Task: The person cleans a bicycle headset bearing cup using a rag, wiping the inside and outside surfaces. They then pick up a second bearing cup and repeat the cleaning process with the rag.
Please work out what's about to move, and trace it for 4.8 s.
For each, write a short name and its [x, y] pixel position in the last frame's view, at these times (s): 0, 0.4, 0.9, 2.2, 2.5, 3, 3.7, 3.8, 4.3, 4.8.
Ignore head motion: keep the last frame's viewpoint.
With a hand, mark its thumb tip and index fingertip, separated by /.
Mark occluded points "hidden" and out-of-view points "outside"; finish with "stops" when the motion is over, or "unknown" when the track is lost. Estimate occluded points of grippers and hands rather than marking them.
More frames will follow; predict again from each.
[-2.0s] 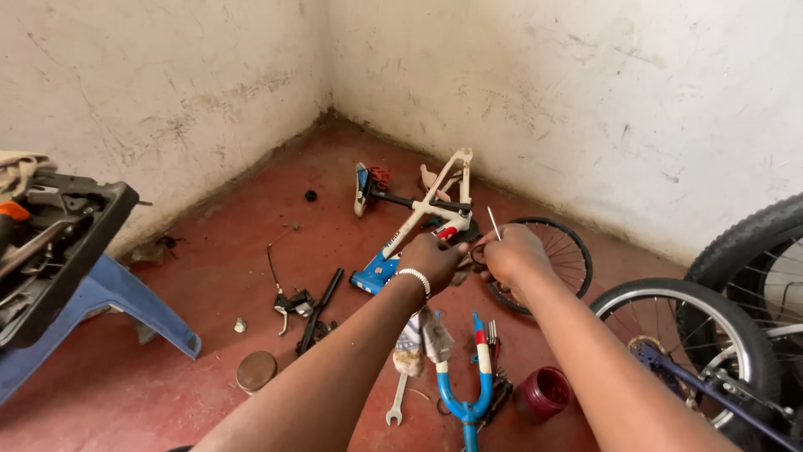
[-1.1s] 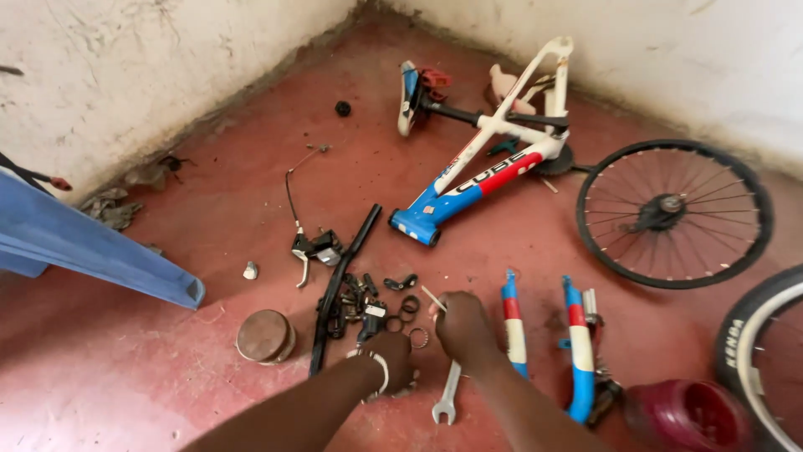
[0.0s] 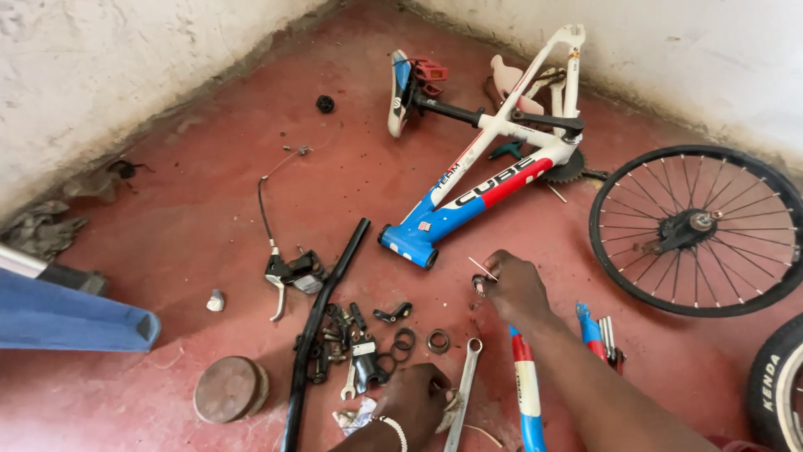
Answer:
stained white rag: [356, 416] [358, 414] [354, 421] [333, 436] [334, 434] [333, 436] outside outside hidden hidden
thin pale stick: [482, 269] [508, 261] [537, 287] [518, 292] [518, 292] [518, 292] [518, 292] hidden hidden hidden
dark metal bearing cup: [481, 284] [512, 274] [513, 282] stops
left hand: [450, 393]/[447, 390] [448, 398]/[447, 392] [441, 405]/[435, 390] [393, 435]/[398, 429] [397, 436]/[395, 437] [396, 445]/[394, 438] [398, 432]/[402, 441] [401, 406]/[390, 416] unknown
right hand: [479, 281]/[486, 271] [503, 278]/[507, 273] [529, 302]/[544, 314] [402, 348]/[407, 339] [401, 346]/[407, 339] [407, 348]/[409, 347] [408, 384]/[398, 372] [403, 358]/[427, 379] unknown

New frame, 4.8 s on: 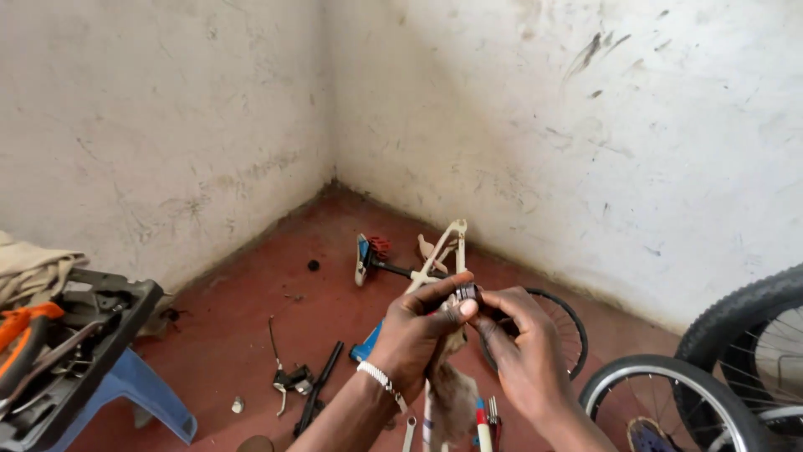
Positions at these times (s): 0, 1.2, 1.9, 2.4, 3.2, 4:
stained white rag: [448, 395] [374, 415] [374, 412] [388, 412] [402, 372] [422, 367]
set of black headset rings: [467, 294] [422, 314] [426, 314] [435, 316] [446, 304] [427, 320]
left hand: [472, 306]/[471, 279] [431, 325]/[431, 299] [431, 313]/[435, 311] [431, 305]/[428, 319] [399, 311]/[412, 294] [415, 288]/[419, 303]
right hand: [476, 315]/[472, 296] [432, 331]/[419, 296] [419, 328]/[417, 289] [421, 332]/[425, 296] [430, 314]/[436, 294] [419, 334]/[425, 306]

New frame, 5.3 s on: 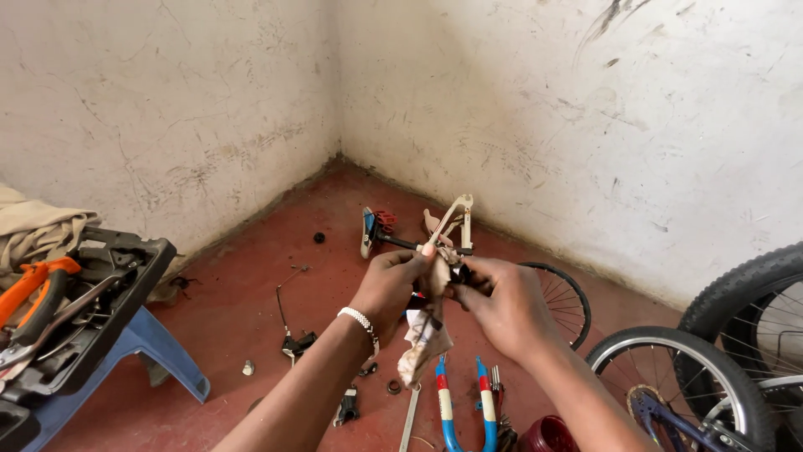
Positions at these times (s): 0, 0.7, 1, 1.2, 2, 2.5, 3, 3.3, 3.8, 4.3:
stained white rag: [427, 326] [437, 313] [432, 328] [436, 321] [430, 339] [433, 318] [422, 331] [426, 328] [427, 314] [424, 348]
set of black headset rings: [460, 272] [455, 269] [448, 275] [444, 279] [459, 283] [453, 273] [454, 269] [452, 275] [468, 269] [461, 276]
left hand: [440, 246]/[445, 265] [442, 253]/[448, 255] [448, 263]/[454, 259] [440, 265]/[448, 262] [453, 265]/[457, 260] [456, 257]/[445, 255] [442, 265]/[439, 263] [443, 268]/[440, 267] [448, 259]/[455, 266] [467, 279]/[462, 285]
right hand: [454, 285]/[458, 262] [451, 270]/[457, 302] [453, 257]/[463, 288] [444, 293]/[446, 278] [453, 261]/[468, 299] [454, 252]/[454, 271] [442, 274]/[448, 262] [440, 286]/[442, 267] [454, 282]/[452, 263] [461, 290]/[454, 260]

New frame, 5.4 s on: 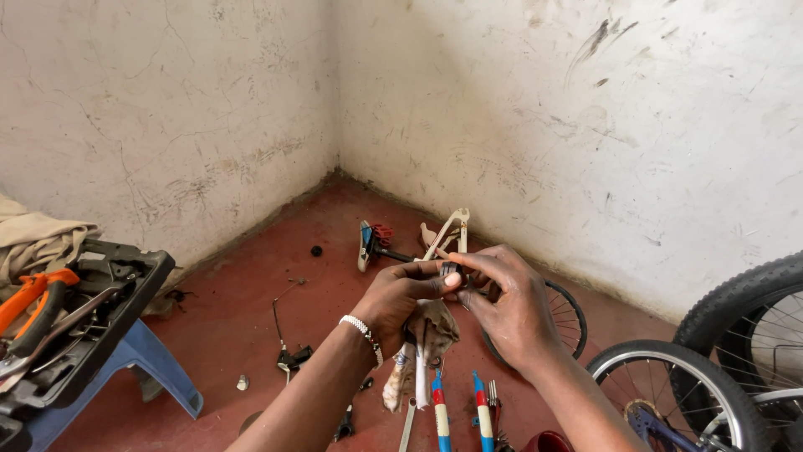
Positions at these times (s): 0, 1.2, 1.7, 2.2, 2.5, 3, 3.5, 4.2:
stained white rag: [424, 345] [431, 343] [434, 342] [442, 338] [452, 334] [436, 339] [444, 337] [443, 344]
set of black headset rings: [449, 270] [459, 274] [459, 270] [478, 255] [461, 251] [464, 267] [468, 268] [470, 276]
left hand: [468, 279]/[463, 264] [468, 272]/[468, 270] [474, 273]/[473, 266] [467, 261]/[471, 266] [458, 249]/[468, 261] [471, 263]/[473, 264] [478, 264]/[479, 265] [483, 286]/[482, 267]
right hand: [457, 286]/[451, 251] [460, 291]/[451, 253] [461, 288]/[454, 250] [467, 276]/[478, 239] [448, 257]/[451, 233] [465, 285]/[469, 254] [467, 282]/[474, 248] [471, 292]/[469, 255]

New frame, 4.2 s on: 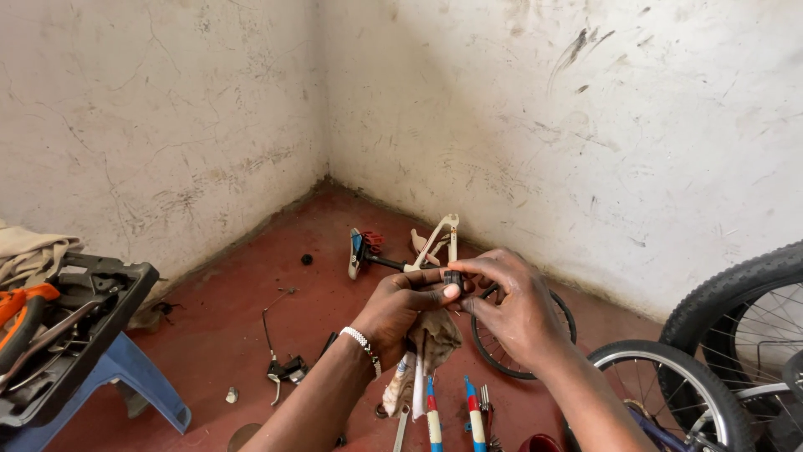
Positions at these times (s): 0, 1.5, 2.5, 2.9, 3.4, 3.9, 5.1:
stained white rag: [427, 349] [434, 347] [424, 349] [356, 345] hidden hidden [439, 345]
left hand: [465, 291]/[465, 272] [456, 270]/[460, 271] [458, 275]/[454, 270] [446, 296]/[442, 274] [455, 304]/[454, 275] [457, 302]/[454, 272] [452, 269]/[453, 278]
right hand: [454, 297]/[452, 261] [453, 289]/[458, 254] [452, 288]/[455, 256] [460, 279]/[453, 270] [455, 289]/[456, 279] [475, 273]/[473, 273] [473, 276]/[471, 264]

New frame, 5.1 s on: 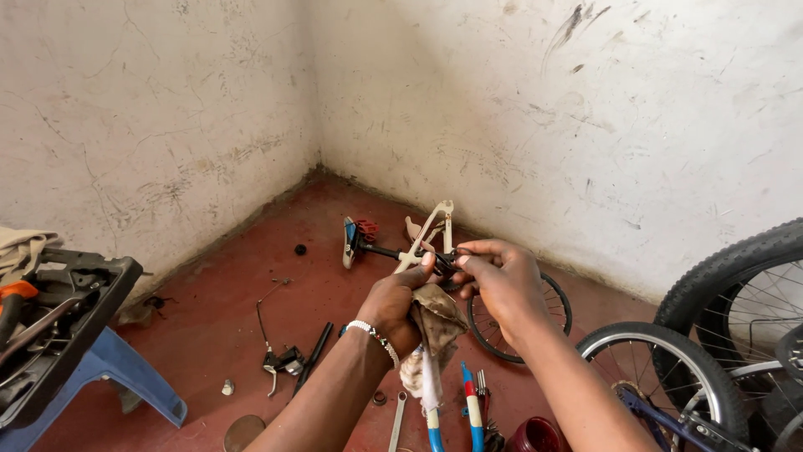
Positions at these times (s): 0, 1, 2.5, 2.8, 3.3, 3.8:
set of black headset rings: [444, 264] [443, 258] [450, 261] [452, 263] [448, 265] [423, 253]
left hand: [442, 255]/[444, 264] [442, 258]/[438, 236] [457, 262]/[457, 253] [457, 262]/[458, 257] [451, 245]/[452, 271] [417, 246]/[433, 252]
right hand: [464, 261]/[462, 250] [448, 276]/[440, 235] [455, 280]/[447, 242] [455, 282]/[450, 248] [447, 283]/[443, 250] [416, 282]/[412, 291]

